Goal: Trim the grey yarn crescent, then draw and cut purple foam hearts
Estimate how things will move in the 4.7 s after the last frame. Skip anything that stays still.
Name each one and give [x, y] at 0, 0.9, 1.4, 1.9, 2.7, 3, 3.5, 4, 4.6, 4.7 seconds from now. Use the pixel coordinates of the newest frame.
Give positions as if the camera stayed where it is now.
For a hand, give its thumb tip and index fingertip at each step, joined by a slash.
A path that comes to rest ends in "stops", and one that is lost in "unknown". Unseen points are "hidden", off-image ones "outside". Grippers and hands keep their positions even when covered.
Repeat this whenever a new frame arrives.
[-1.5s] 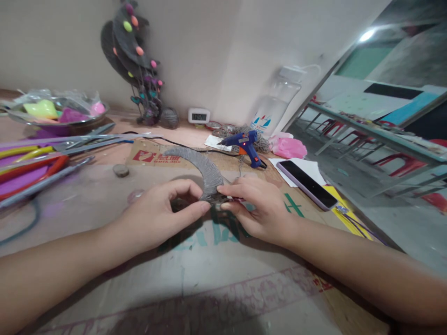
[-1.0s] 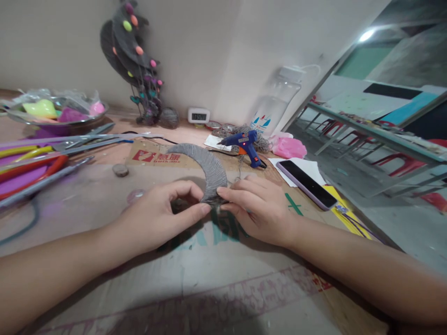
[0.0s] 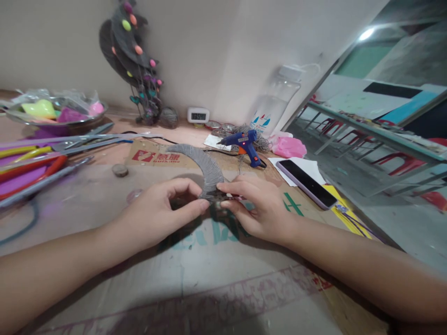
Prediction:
grey yarn crescent: [211, 170] [213, 170] [218, 165] [219, 167] [220, 168] [221, 166] [221, 167] [220, 168] [218, 166] [216, 169]
small thread snips: [229, 197] [221, 201] [248, 177] [244, 184] [244, 183] [244, 181] [245, 181] [244, 179] [244, 176] [241, 176]
left hand: [206, 201]/[198, 207] [208, 206]/[202, 214] [207, 199]/[201, 207] [206, 192]/[197, 216] [205, 195]/[200, 210] [207, 190]/[200, 208] [204, 194]/[203, 207] [205, 198]/[199, 209] [207, 206]/[202, 209] [207, 206]/[199, 210]
right hand: [223, 201]/[217, 192] [226, 195]/[216, 197] [227, 182]/[234, 187] [220, 184]/[223, 194] [222, 182]/[230, 195] [223, 181]/[234, 194] [224, 182]/[239, 196] [228, 179]/[240, 196] [228, 174]/[241, 195] [225, 175]/[236, 194]

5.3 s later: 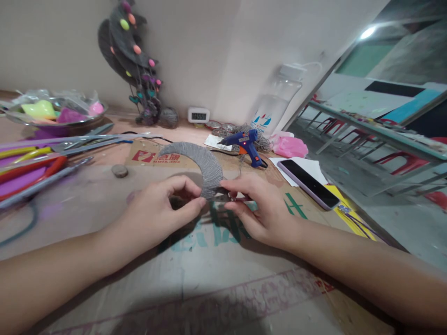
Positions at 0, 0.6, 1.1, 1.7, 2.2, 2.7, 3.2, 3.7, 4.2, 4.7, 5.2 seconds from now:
grey yarn crescent: [210, 168] [210, 169] [209, 169] [211, 168] [210, 167] [210, 171] [215, 168] [223, 171] [223, 165] stops
small thread snips: [233, 195] [225, 198] [224, 199] [229, 196] [227, 196] [226, 197] [245, 187] [247, 181] stops
left hand: [204, 200]/[195, 205] [204, 202]/[197, 208] [203, 203]/[196, 207] [202, 202]/[197, 206] [202, 199]/[194, 204] [202, 200]/[197, 205] [205, 196]/[201, 196] [210, 198]/[206, 215] [208, 209]/[203, 214] [212, 210]/[207, 210] [207, 201]/[200, 217]
right hand: [226, 203]/[218, 190] [225, 198]/[217, 192] [225, 197]/[216, 193] [225, 198]/[218, 192] [228, 196]/[220, 191] [230, 195]/[217, 192] [227, 191]/[233, 187] [225, 182]/[241, 198] [225, 179]/[244, 199] [224, 176]/[242, 196] [224, 179]/[241, 197]

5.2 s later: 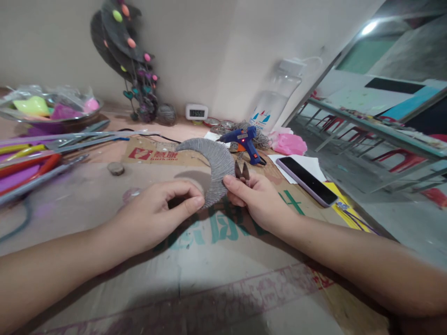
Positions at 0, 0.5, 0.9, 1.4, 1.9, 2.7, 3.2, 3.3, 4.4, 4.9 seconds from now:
grey yarn crescent: [221, 164] [221, 163] [220, 158] [219, 161] [222, 158] [207, 170] [208, 171] [208, 169] [203, 171] [208, 171]
small thread snips: [243, 176] [244, 177] [243, 181] [243, 181] [244, 181] [225, 191] stops
left hand: [204, 199]/[198, 215] [212, 203]/[203, 206] [208, 203]/[200, 219] [207, 206]/[197, 212] [201, 195]/[197, 217] [203, 193]/[195, 205] stops
right hand: [221, 176]/[238, 194] [221, 175]/[239, 196] [220, 182]/[236, 200] [217, 181]/[234, 200] [220, 178]/[237, 200] [225, 201]/[215, 186] stops

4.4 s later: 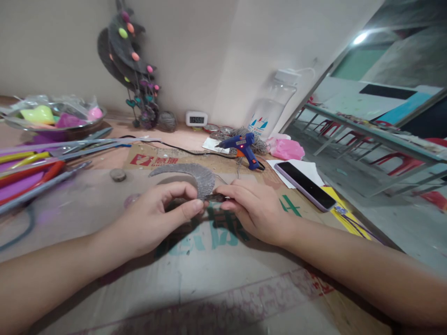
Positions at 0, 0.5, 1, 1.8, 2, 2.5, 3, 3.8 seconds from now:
grey yarn crescent: [203, 177] [208, 177] [205, 179] [217, 179] [220, 170] [215, 175] [215, 172] [236, 157]
small thread snips: [223, 198] [224, 197] [223, 199] [239, 177] [242, 176] [237, 179] [239, 173] [252, 155]
left hand: [205, 203]/[193, 213] [204, 200]/[196, 212] [204, 202]/[193, 216] [206, 213]/[199, 225] [211, 217]/[206, 221] [205, 201]/[197, 225] [204, 202]/[203, 212] [222, 241]/[227, 260]
right hand: [224, 204]/[215, 194] [224, 206]/[216, 193] [221, 206]/[214, 194] [226, 176]/[233, 192] [220, 181]/[232, 193] [217, 184]/[221, 199] [228, 172]/[226, 196] [238, 151]/[243, 167]

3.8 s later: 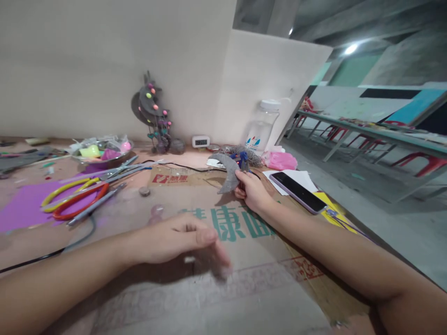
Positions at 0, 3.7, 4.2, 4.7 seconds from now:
grey yarn crescent: [232, 172] [218, 200] stops
small thread snips: [244, 170] [220, 189] stops
notched purple foam sheet: [80, 194] [85, 183] [79, 191] [55, 141]
yellow-handled scissors: [87, 182] [87, 182] [101, 186] [102, 189]
red-handled scissors: [100, 189] [100, 189] [120, 191] [123, 193]
pale purple pen: [96, 205] [96, 205] [136, 202] [118, 200]
left hand: [219, 231]/[227, 252] [88, 174]/[84, 168] [94, 176]/[91, 172] [42, 140]/[53, 135]
right hand: [232, 167]/[239, 180] [221, 187]/[219, 190] stops

